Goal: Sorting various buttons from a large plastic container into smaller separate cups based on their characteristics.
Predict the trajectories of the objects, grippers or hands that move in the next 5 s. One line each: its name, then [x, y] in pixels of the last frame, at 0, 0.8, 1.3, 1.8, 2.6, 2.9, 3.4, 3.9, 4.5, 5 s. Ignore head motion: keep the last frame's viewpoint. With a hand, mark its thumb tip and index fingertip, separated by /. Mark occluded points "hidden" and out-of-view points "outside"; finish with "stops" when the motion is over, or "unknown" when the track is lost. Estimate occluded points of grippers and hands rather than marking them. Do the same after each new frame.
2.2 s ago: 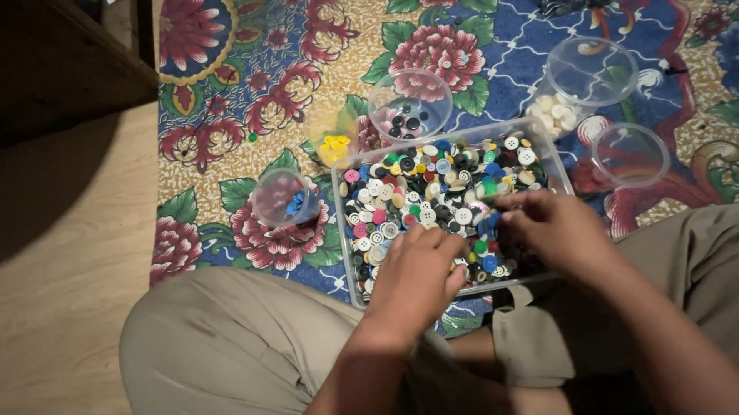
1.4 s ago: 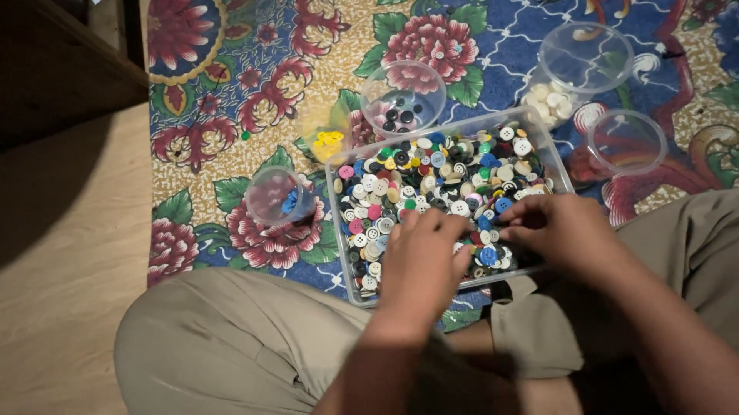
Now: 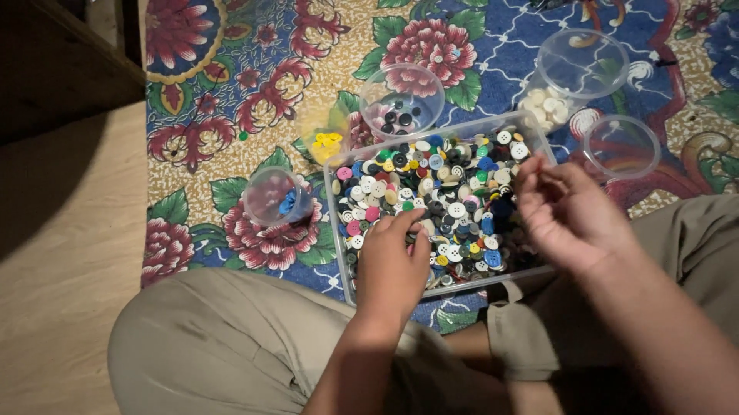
white button: hidden hidden hidden hidden hidden [447, 239] [446, 230] [446, 228] [464, 239] [536, 166]
white button with dark ring: hidden hidden hidden hidden hidden hidden [485, 215] [499, 211] [459, 220] [543, 149]
left hand: [420, 236]/[422, 213] [425, 236]/[427, 212] [430, 241]/[430, 219] [449, 245]/[447, 217] [447, 242]/[448, 229] [441, 241]/[441, 227] [437, 235]/[435, 220] [436, 233]/[436, 219] [455, 238]/[454, 227] [447, 229]/[444, 224]
right hand: [550, 169]/[537, 161] [577, 168]/[567, 144] [480, 223]/[457, 214] [501, 193]/[504, 182] [519, 217]/[505, 217] [490, 237]/[489, 228] [500, 211]/[492, 218] [506, 219]/[496, 214] [476, 220]/[453, 216] [574, 139]/[551, 144]

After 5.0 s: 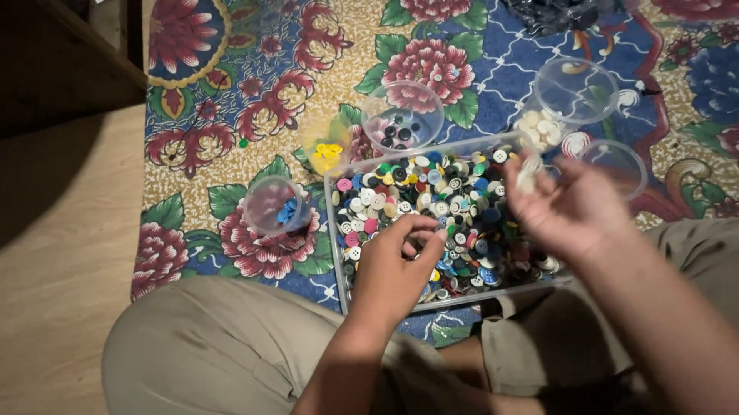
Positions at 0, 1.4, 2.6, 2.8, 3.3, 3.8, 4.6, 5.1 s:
left hand: [441, 240]/[437, 235] [407, 237]/[394, 210] [373, 246]/[378, 252] [370, 248]/[375, 258] [403, 264]/[400, 265] [389, 242]/[386, 244] [359, 213]/[353, 203] [357, 207]/[351, 203]
right hand: [561, 158]/[539, 162] [455, 255]/[440, 219] [460, 294]/[440, 286] [479, 283]/[459, 263] [441, 285]/[431, 275] [449, 272]/[444, 269] [457, 259]/[442, 242] [463, 268]/[454, 255]

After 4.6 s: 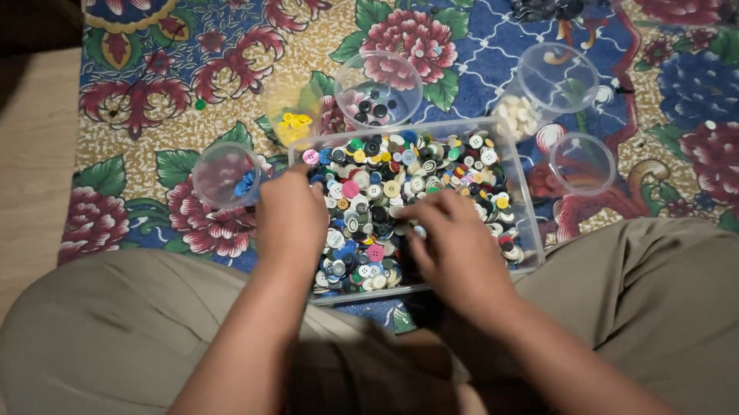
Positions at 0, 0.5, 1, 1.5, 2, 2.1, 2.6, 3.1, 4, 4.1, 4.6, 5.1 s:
black button: hidden hidden hidden hidden hidden hidden hidden hidden hidden [415, 211] [482, 166] [413, 141]
left hand: [315, 187]/[310, 176] [314, 180]/[307, 176] [323, 182]/[319, 175] [299, 177]/[293, 171] [314, 183]/[313, 173] [326, 193]/[329, 183] [366, 227]/[375, 210] [376, 227]/[376, 220] [386, 223]/[401, 206] [394, 228]/[408, 206] [369, 252]/[387, 230] [367, 238]/[380, 230]
right hand: [415, 238]/[400, 220] [419, 248]/[411, 235] [373, 221]/[360, 208] [365, 241]/[361, 233] [361, 236]/[358, 229] [361, 230]/[358, 224] [388, 224]/[381, 220] [395, 225]/[388, 226] [406, 216]/[399, 202] [427, 212]/[419, 202] [496, 166]/[489, 148] [424, 136]/[425, 137]

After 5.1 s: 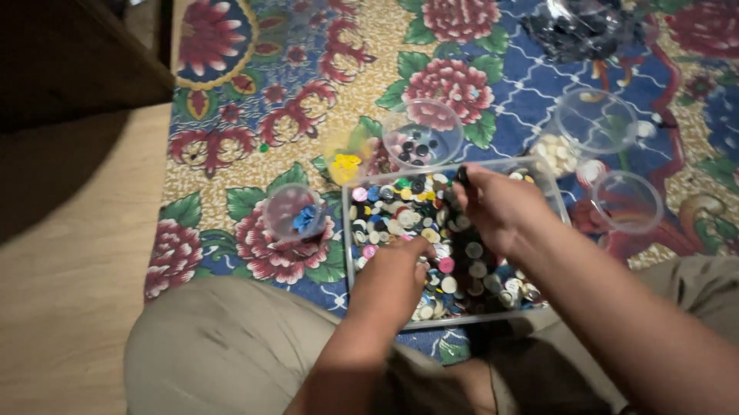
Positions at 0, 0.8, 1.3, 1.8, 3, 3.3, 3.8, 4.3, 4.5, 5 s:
left hand: [420, 267]/[432, 259] [421, 270]/[428, 258] [449, 279]/[455, 264] [440, 302]/[446, 275] [424, 278]/[434, 251] [433, 278]/[434, 255] [449, 292]/[448, 289] [446, 300]/[450, 292] [455, 290]/[452, 291] [459, 287]/[441, 270]
right hand: [474, 172]/[475, 171] [450, 286]/[439, 271] [475, 282]/[472, 275] [472, 285]/[464, 262] [461, 268]/[459, 247] [481, 259]/[494, 261] [488, 282]/[476, 284] [508, 274]/[492, 270] [504, 278]/[487, 272] [502, 265]/[485, 257]

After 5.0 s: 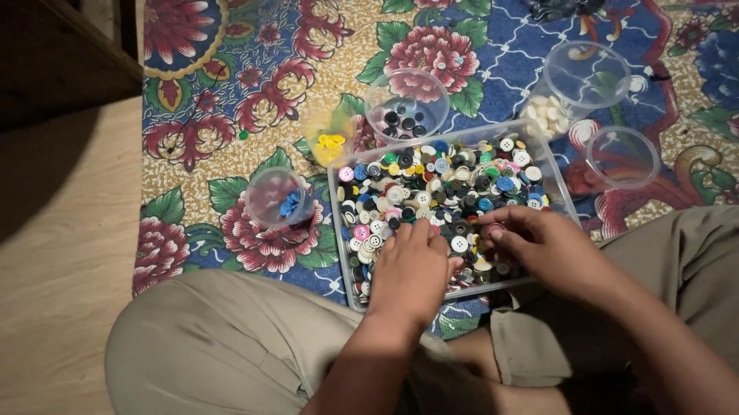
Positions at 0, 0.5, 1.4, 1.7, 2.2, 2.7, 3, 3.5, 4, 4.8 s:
red button: hidden hidden hidden hidden [469, 249] [531, 206] [568, 191] hidden hidden hidden
left hand: [455, 261]/[435, 246] [432, 252]/[445, 246] [454, 266]/[447, 258] [454, 256]/[446, 242] [458, 260]/[459, 243] [420, 265]/[442, 236] [427, 256]/[438, 236] [428, 258]/[438, 237] [437, 260]/[436, 242] [461, 271]/[455, 280]
right hand: [497, 234]/[479, 228] [496, 241]/[484, 234] [482, 266]/[472, 248] [482, 261]/[473, 244] [472, 268]/[461, 250] [545, 211]/[529, 206] [597, 199]/[581, 190] [662, 175]/[634, 160] [485, 260]/[471, 209] [492, 218]/[486, 203]

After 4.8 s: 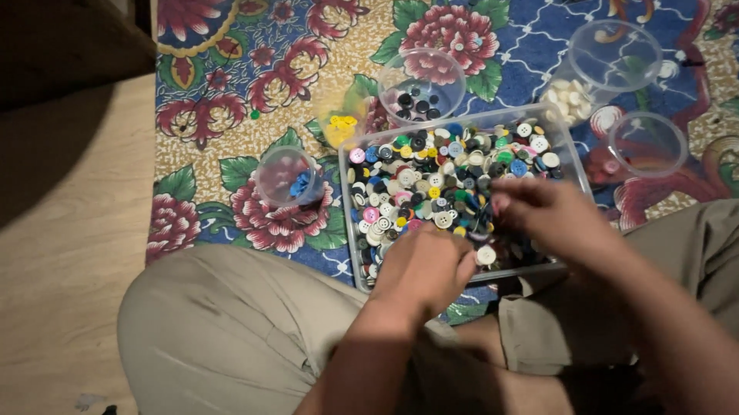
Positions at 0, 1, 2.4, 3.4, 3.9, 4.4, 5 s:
yellow button with pale back: hidden hidden hidden [453, 185] [467, 193] [481, 200] [496, 211]
small yellow button: hidden hidden [469, 204] [499, 223] [501, 222] [503, 222] [505, 213]
left hand: [467, 258]/[461, 267] [452, 243]/[453, 216] [445, 238]/[441, 227] [451, 193]/[454, 178] [481, 221]/[473, 212] [468, 206]/[477, 192] [455, 197]/[482, 183]
right hand: [500, 205]/[495, 191] [518, 225]/[507, 210] [468, 212]/[468, 199] [504, 217]/[496, 196] [483, 212]/[479, 196] [518, 202]/[499, 192] [522, 206]/[498, 196]

